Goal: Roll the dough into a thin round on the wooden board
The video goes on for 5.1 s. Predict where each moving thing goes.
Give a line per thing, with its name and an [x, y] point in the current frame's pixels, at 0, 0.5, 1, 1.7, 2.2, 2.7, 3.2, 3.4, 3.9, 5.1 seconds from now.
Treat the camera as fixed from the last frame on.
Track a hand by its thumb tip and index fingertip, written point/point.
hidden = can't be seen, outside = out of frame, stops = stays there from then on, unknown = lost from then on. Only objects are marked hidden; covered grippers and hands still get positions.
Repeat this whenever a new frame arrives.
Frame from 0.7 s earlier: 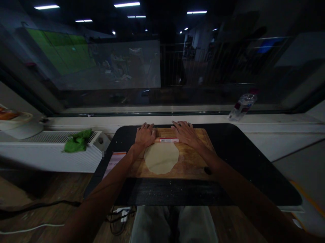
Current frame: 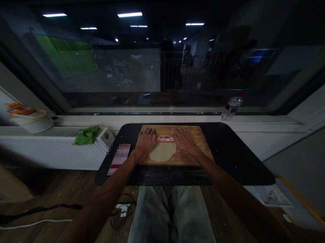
wooden rolling pin with red label: [165, 138] [166, 137] [166, 137] [166, 137] [165, 137] [165, 137] [166, 136] [165, 136] [165, 136] [171, 132]
left hand: [153, 135]/[155, 130] [155, 129]/[155, 124] [155, 128]/[156, 122] [155, 129]/[155, 121] [155, 129]/[155, 121] [156, 129]/[154, 121] [157, 127]/[155, 120] [156, 130]/[155, 122] [156, 131]/[155, 123] [154, 128]/[154, 124]
right hand: [173, 134]/[172, 128] [172, 127]/[172, 122] [170, 126]/[170, 120] [171, 127]/[171, 121] [170, 126]/[171, 121] [170, 125]/[170, 120] [169, 124]/[171, 119] [170, 128]/[171, 122] [169, 129]/[170, 122] [180, 137]/[177, 134]

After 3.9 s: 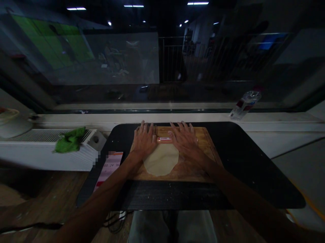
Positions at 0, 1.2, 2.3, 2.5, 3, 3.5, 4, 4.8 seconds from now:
wooden rolling pin with red label: [165, 140] [172, 134] [188, 139] stops
flat round of dough: [161, 159] [160, 155] [158, 155] [159, 154] [159, 156] [157, 154] [156, 155] [154, 156]
left hand: [154, 133]/[152, 123] [151, 131]/[152, 125] [165, 139]/[165, 136] [164, 141]/[165, 140] [164, 141]/[164, 140] [159, 138]/[157, 140] unknown
right hand: [170, 131]/[171, 122] [182, 142]/[179, 136] [169, 141]/[162, 133] [168, 140]/[163, 138] [164, 140]/[164, 144] unknown

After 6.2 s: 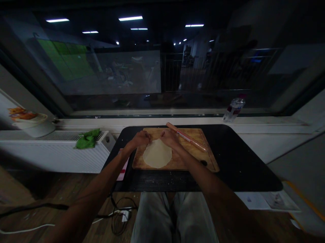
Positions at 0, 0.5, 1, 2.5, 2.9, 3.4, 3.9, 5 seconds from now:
wooden rolling pin with red label: [186, 137] [183, 136] [181, 134] [166, 149] [163, 146] [160, 145] [161, 144] [165, 140]
right hand: [163, 137]/[161, 136] [181, 134]/[179, 131] [183, 137]/[180, 131] [169, 138]/[165, 131] [161, 129]/[157, 124] [156, 128]/[153, 124] [170, 136]/[171, 130] [174, 136]/[177, 129]

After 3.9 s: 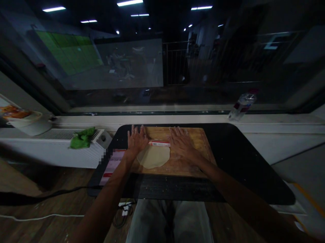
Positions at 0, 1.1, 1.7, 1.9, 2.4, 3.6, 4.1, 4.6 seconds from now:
left hand: [144, 135]/[142, 126] [155, 128]/[154, 121] [145, 140]/[146, 131] [145, 135]/[144, 126] [145, 128]/[144, 119] [147, 138]/[143, 129] [148, 131]/[145, 125] [150, 123]/[149, 119]
right hand: [168, 136]/[170, 129] [172, 136]/[176, 128] [167, 136]/[168, 127] [167, 130]/[167, 123] [166, 124]/[167, 119] [168, 139]/[172, 133] [167, 134]/[172, 127] [167, 125]/[170, 120]

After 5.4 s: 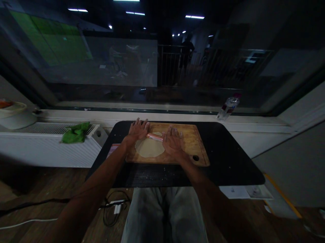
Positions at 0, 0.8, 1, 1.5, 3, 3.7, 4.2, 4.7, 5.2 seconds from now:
wooden rolling pin with red label: [155, 137] [156, 137] [169, 131] [171, 138] [164, 136] [163, 135] [162, 138] [162, 140] [160, 144]
flat round of dough: [150, 146] [153, 145] [153, 143] [158, 148] [159, 150] [160, 145] [160, 145] [162, 145] [160, 146]
left hand: [148, 123]/[148, 120] [143, 133]/[138, 125] [148, 139]/[145, 133] [151, 133]/[150, 123] [157, 141]/[159, 137] [154, 137]/[159, 134] [159, 135]/[157, 135] [155, 143]/[155, 138] [152, 135]/[150, 136]
right hand: [164, 132]/[170, 127] [169, 143]/[167, 138] [180, 137]/[179, 133] [181, 143]/[178, 138] [160, 139]/[158, 137] [167, 137]/[162, 132] [167, 138]/[162, 135] [170, 141]/[164, 136] [171, 148]/[163, 143]

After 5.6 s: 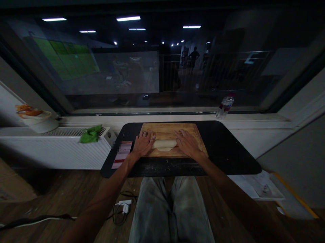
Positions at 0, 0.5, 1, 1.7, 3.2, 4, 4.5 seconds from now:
wooden rolling pin with red label: [165, 144] [166, 149] [165, 143] [165, 145] [166, 137] [163, 136] [164, 132]
left hand: [154, 137]/[153, 133] [153, 144]/[152, 137] [154, 132]/[152, 128] [153, 140]/[152, 133] [157, 125]/[156, 119] [159, 137]/[159, 134] [158, 132]/[161, 130]
right hand: [176, 138]/[173, 131] [176, 146]/[176, 138] [175, 133]/[176, 131] [175, 139]/[175, 134] [176, 125]/[175, 124] [165, 130]/[160, 129] [165, 128]/[162, 129]

